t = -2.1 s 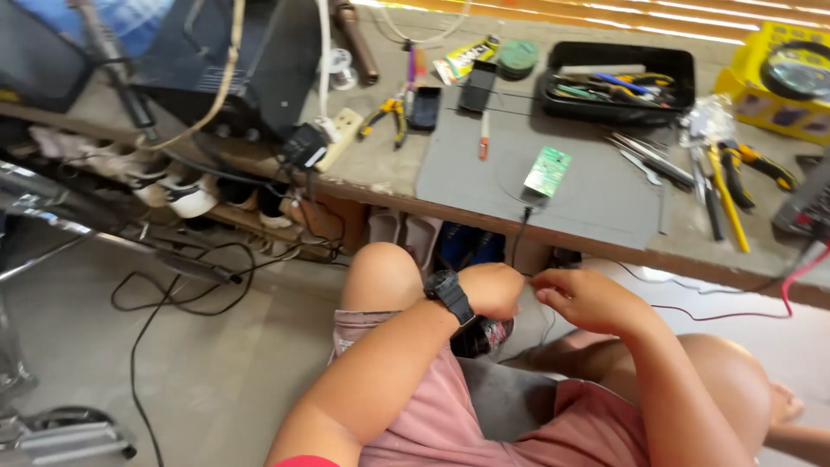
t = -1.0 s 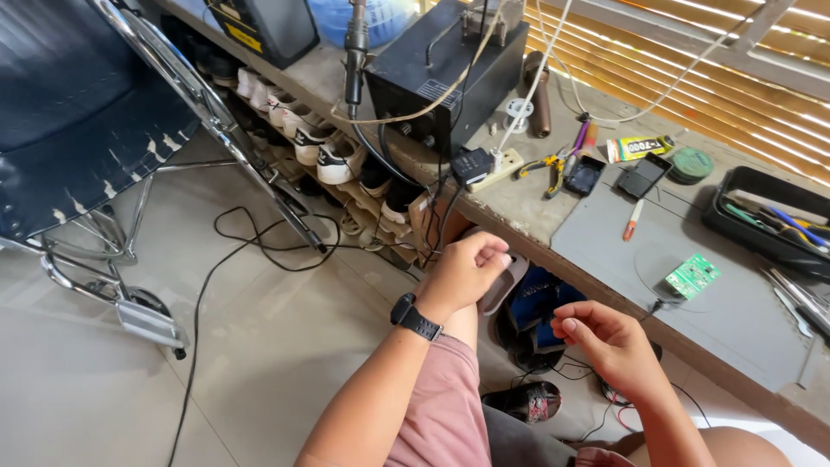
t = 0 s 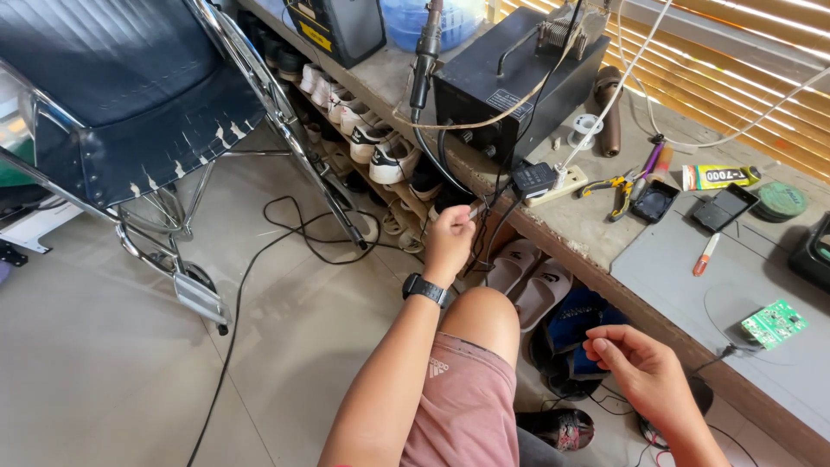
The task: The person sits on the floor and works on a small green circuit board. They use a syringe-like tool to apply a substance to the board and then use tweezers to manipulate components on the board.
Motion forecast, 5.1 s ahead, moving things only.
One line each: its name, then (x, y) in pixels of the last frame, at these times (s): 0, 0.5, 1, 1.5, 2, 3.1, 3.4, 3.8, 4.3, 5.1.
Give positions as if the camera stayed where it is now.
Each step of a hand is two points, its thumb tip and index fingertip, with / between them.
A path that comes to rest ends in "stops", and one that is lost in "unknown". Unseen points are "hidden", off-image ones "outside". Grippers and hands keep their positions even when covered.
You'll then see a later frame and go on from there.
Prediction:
black power cord with plug: (488, 211) (482, 217) (485, 212) (475, 201) (509, 235) (567, 243) (597, 293) (591, 297) (556, 311) (573, 244)
left hand: (469, 224)/(469, 212) (458, 236)/(469, 231) (477, 224)/(478, 224) (464, 207)/(458, 205) (471, 251)/(504, 244) (469, 212)/(512, 191) (485, 240)/(486, 255) (511, 246)/(521, 244) (594, 335)/(588, 350) (560, 257)/(579, 246)
right hand: (597, 341)/(586, 336) (586, 340)/(576, 336) (573, 336)/(561, 332) (497, 282)/(496, 262) (494, 254)/(480, 265) (576, 261)/(545, 251) (599, 271)/(576, 265) (596, 279)/(578, 259) (584, 314)/(572, 288) (615, 302)/(611, 298)

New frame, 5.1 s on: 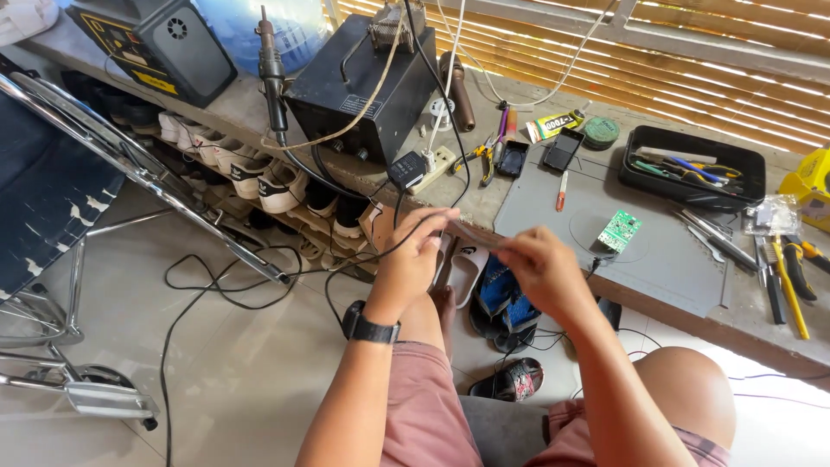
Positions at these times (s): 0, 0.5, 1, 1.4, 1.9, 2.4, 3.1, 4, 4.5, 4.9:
black power cord with plug: (447, 217) (504, 202) (440, 179) (429, 170) (425, 168) (421, 149) stops
left hand: (440, 232)/(451, 216) (365, 209)/(384, 235) (437, 225)/(426, 230) (451, 230)/(450, 231) (453, 242)/(427, 216) (466, 238)/(457, 244) (590, 163)/(573, 195) (611, 250)/(608, 203) (586, 244)/(606, 207) (591, 247)/(604, 201)
right hand: (502, 255)/(499, 252) (499, 137)/(499, 124) (444, 142)/(447, 133) (444, 149)/(444, 139) (439, 152)/(441, 142) (475, 181)/(475, 167) (616, 205)/(608, 199) (656, 232)/(645, 220) (651, 230)/(643, 214) (645, 230)/(631, 209)

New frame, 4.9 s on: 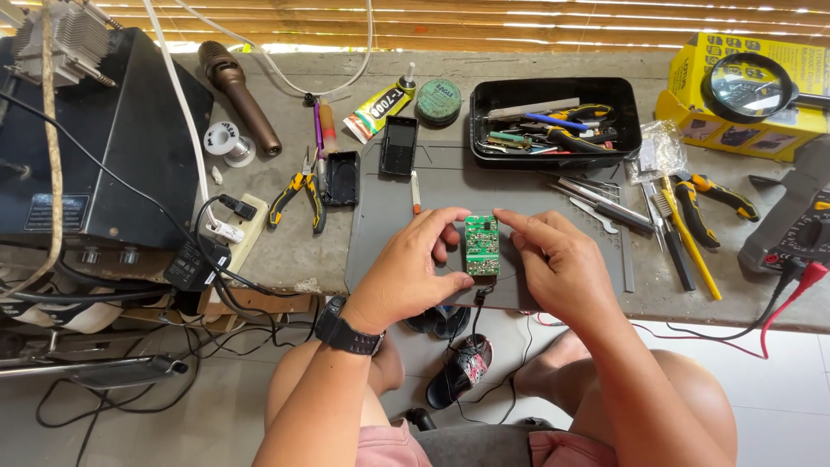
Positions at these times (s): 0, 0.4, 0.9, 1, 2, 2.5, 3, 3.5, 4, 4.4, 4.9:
small red-handled blade: (415, 192) (415, 192) (415, 192) (415, 192) (415, 192) (404, 191) (397, 200) stops
left hand: (467, 284)/(465, 216) (466, 286)/(471, 219) (473, 279)/(464, 213) (466, 278)/(459, 214) (460, 270)/(465, 208) (464, 284)/(424, 207) (465, 279)/(456, 205) (475, 280)/(466, 208) (481, 282)/(471, 212) stops
right hand: (523, 236)/(499, 216) (511, 236)/(498, 214) (506, 222)/(492, 206) (502, 221)/(487, 205) (506, 226)/(495, 204) (499, 225)/(490, 202) (501, 229)/(489, 205) (505, 229)/(496, 207) stops

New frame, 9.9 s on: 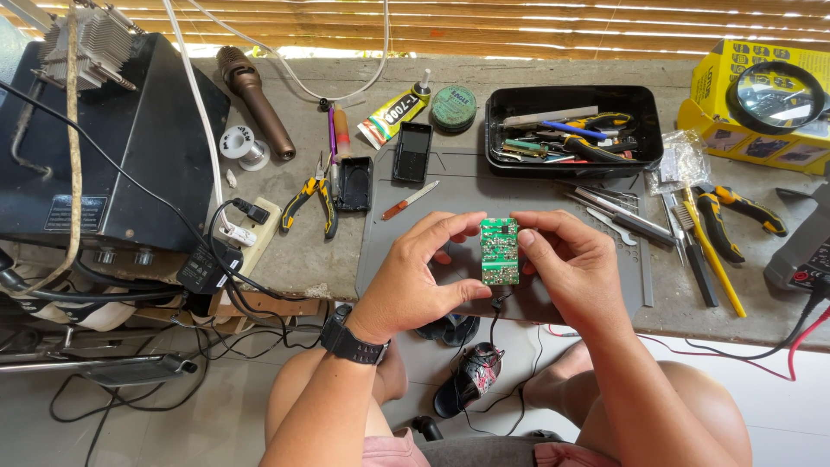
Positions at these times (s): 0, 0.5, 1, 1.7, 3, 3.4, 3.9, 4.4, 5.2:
syringe of amber flux: (342, 130) (342, 130) (342, 130) (331, 128) (510, 191) (491, 215) (451, 213) (450, 215) (499, 212)
left hand: (490, 289)/(486, 215) (491, 290)/(485, 215) (477, 287)/(472, 222) (341, 151)/(336, 145) (494, 202)/(486, 198) (492, 219)/(472, 201) (436, 194)/(454, 182) (434, 192)/(447, 176) (476, 194)/(482, 178)
right hand: (521, 234)/(517, 218) (521, 235)/(516, 218) (516, 234)/(502, 218) (517, 232)/(511, 210) (525, 228)/(517, 219) (596, 218)/(585, 207) (557, 233)/(550, 221) (549, 238)/(542, 226) (726, 201)/(717, 180)

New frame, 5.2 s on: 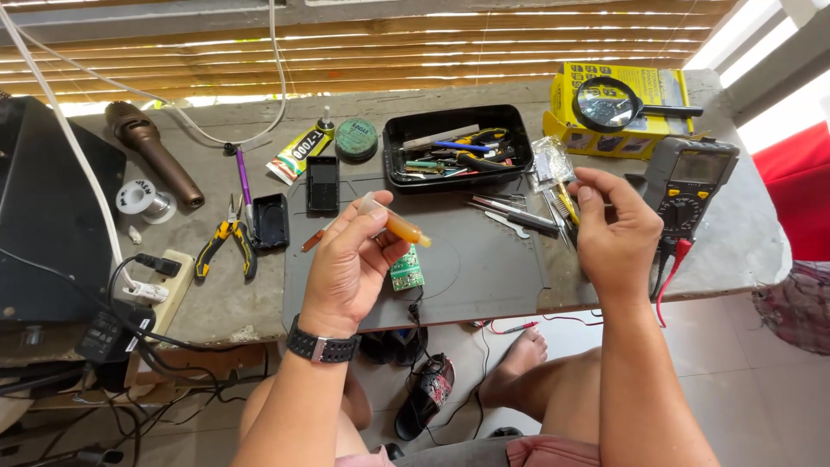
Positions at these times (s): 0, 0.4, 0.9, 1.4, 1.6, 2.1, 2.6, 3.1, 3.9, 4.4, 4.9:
syringe of amber flux: (398, 224) (389, 227) (370, 235) (367, 232) (360, 236) (347, 314) (371, 270) (373, 270) (369, 277) (367, 325) (367, 324)
metal tweezers: (503, 211) (503, 211) (500, 205) (469, 203) (473, 208) (476, 217) (453, 240) stops
left hand: (380, 211)/(387, 196) (367, 215)/(375, 201) (350, 223)/(356, 209) (344, 222)/(350, 210) (340, 226)/(339, 204) (368, 254)/(374, 251) (394, 268)/(398, 253) (402, 270)/(402, 255) stops
right hand: (587, 188)/(576, 172) (523, 192)/(507, 191) (517, 196)/(508, 191) (492, 217)/(482, 193) (483, 228)/(469, 205) (482, 232)/(474, 215) (447, 247)/(436, 237) (445, 249)/(434, 240) (443, 250)/(435, 245) stops

